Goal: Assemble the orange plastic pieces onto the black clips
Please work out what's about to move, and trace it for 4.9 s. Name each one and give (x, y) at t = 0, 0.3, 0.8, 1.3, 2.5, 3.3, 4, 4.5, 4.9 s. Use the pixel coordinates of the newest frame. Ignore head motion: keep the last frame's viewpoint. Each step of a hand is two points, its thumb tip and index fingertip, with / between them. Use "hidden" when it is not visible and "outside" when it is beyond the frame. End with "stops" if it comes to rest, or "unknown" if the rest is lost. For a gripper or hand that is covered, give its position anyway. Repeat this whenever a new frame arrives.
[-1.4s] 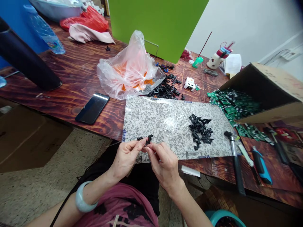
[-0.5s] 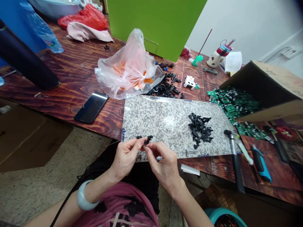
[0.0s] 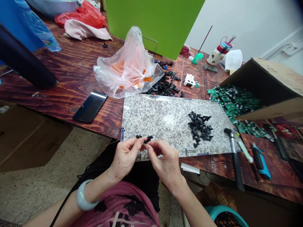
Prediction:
black plastic clip: (147, 139) (145, 142) (146, 152) (148, 149) (146, 144) (141, 137) stops
orange plastic piece: hidden hidden hidden hidden hidden hidden (157, 94) (157, 103) (151, 113)
left hand: (144, 140)/(148, 146) (143, 144)/(145, 152) (148, 153)/(145, 167) (149, 147)/(149, 153) (145, 148)/(146, 157) (136, 139)/(140, 146) (136, 137)/(140, 145) (139, 138)/(141, 143) (138, 140)/(141, 146)
right hand: (148, 147)/(147, 149) (148, 147)/(148, 150) (148, 155)/(156, 156) (152, 155)/(151, 149) (150, 144)/(148, 147) (155, 88)/(152, 89) (159, 92)/(160, 92) (159, 104)/(156, 99) (152, 111)/(151, 112)

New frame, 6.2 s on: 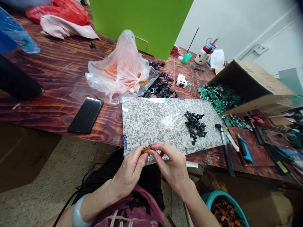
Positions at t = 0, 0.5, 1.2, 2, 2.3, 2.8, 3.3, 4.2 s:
black plastic clip: (146, 148) (148, 151) (150, 157) (158, 159) (220, 179) hidden hidden hidden
orange plastic piece: (146, 151) (148, 153) (149, 162) (157, 163) (223, 182) hidden hidden hidden
left hand: (146, 155)/(149, 161) (146, 156)/(149, 163) (145, 163)/(149, 169) (151, 163)/(157, 159) (149, 153)/(154, 148) (149, 153)/(152, 150) (150, 150)/(154, 151) (153, 144)/(155, 143)
right hand: (153, 152)/(150, 151) (154, 155)/(153, 154) (151, 162)/(152, 161) (160, 164)/(157, 160) (226, 187)/(224, 187) (220, 155)/(219, 152) (205, 133)/(201, 133) (172, 133)/(171, 135)

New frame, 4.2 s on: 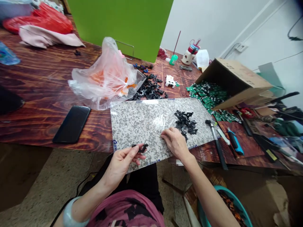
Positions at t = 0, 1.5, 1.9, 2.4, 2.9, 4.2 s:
black plastic clip: (142, 148) (142, 148) (141, 155) (138, 158) (141, 155) (138, 146)
left hand: (141, 147)/(144, 146) (139, 151)/(142, 158) (139, 158)/(137, 171) (139, 158)/(141, 166) (139, 154)/(144, 155) (137, 147)/(141, 154)
right hand: (163, 135)/(162, 137) (143, 155)/(145, 156) (144, 158)/(149, 159) (144, 163)/(152, 162) (145, 160)/(147, 153) (142, 145)/(141, 149)

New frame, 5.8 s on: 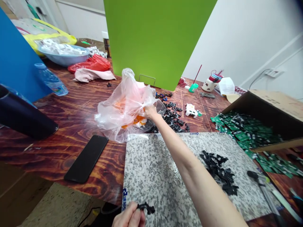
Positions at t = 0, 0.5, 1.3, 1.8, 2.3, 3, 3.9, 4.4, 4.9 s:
black plastic clip: hidden hidden (146, 206) (146, 206) (150, 212) (145, 200) (144, 200) (147, 214) (147, 216)
handful of orange plastic pieces: hidden hidden (151, 152) (153, 158) stops
orange plastic piece: hidden hidden hidden (171, 172) (171, 172) (171, 166) (164, 213) (150, 222) outside

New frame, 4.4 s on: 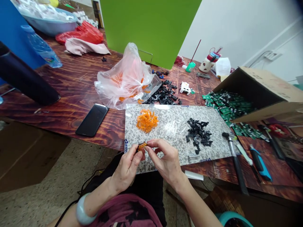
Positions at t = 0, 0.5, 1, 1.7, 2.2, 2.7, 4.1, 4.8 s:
black plastic clip: (141, 146) (141, 146) (141, 152) (141, 156) (140, 160) (159, 156) hidden hidden
orange plastic piece: (143, 146) (142, 148) (142, 155) (142, 159) (140, 162) (159, 158) hidden hidden
black plastic clip: hidden hidden hidden hidden hidden hidden (184, 144) (156, 155)
left hand: (141, 153)/(143, 158) (140, 154)/(144, 159) (140, 158)/(143, 163) (138, 162)/(140, 170) (136, 165)/(137, 175) (140, 161)/(146, 152) (155, 160)/(157, 151) (152, 151)/(160, 150)
right hand: (149, 148)/(146, 147) (148, 151)/(145, 150) (145, 157)/(144, 149) (144, 160)/(143, 157) (143, 162)/(144, 164) (168, 161)/(167, 158) (188, 147)/(185, 148) (180, 132)/(180, 133)

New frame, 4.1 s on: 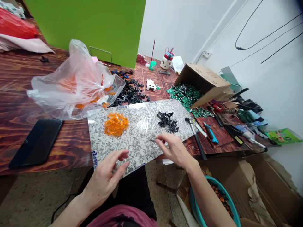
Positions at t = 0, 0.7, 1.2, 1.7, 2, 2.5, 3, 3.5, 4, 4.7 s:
black plastic clip: (153, 139) (128, 159) (122, 152) (122, 150) (122, 151) (119, 153) (119, 158) (120, 167) (118, 161) (117, 151)
left hand: (127, 164)/(129, 154) (123, 156)/(132, 152) (119, 151)/(125, 146) (118, 154)/(124, 143) (118, 154)/(125, 146) (116, 155)/(124, 154) (117, 163)/(119, 176) (120, 169)/(124, 182) (116, 160)/(124, 162) (114, 157)/(121, 155)
right hand: (156, 141)/(155, 143) (151, 128)/(152, 129) (144, 142)/(143, 142) (125, 160)/(122, 162) (123, 162)/(121, 164) (122, 162)/(122, 161) (125, 162)/(127, 163) (125, 169)/(128, 166) (126, 163)/(131, 156) (122, 158)/(124, 159)

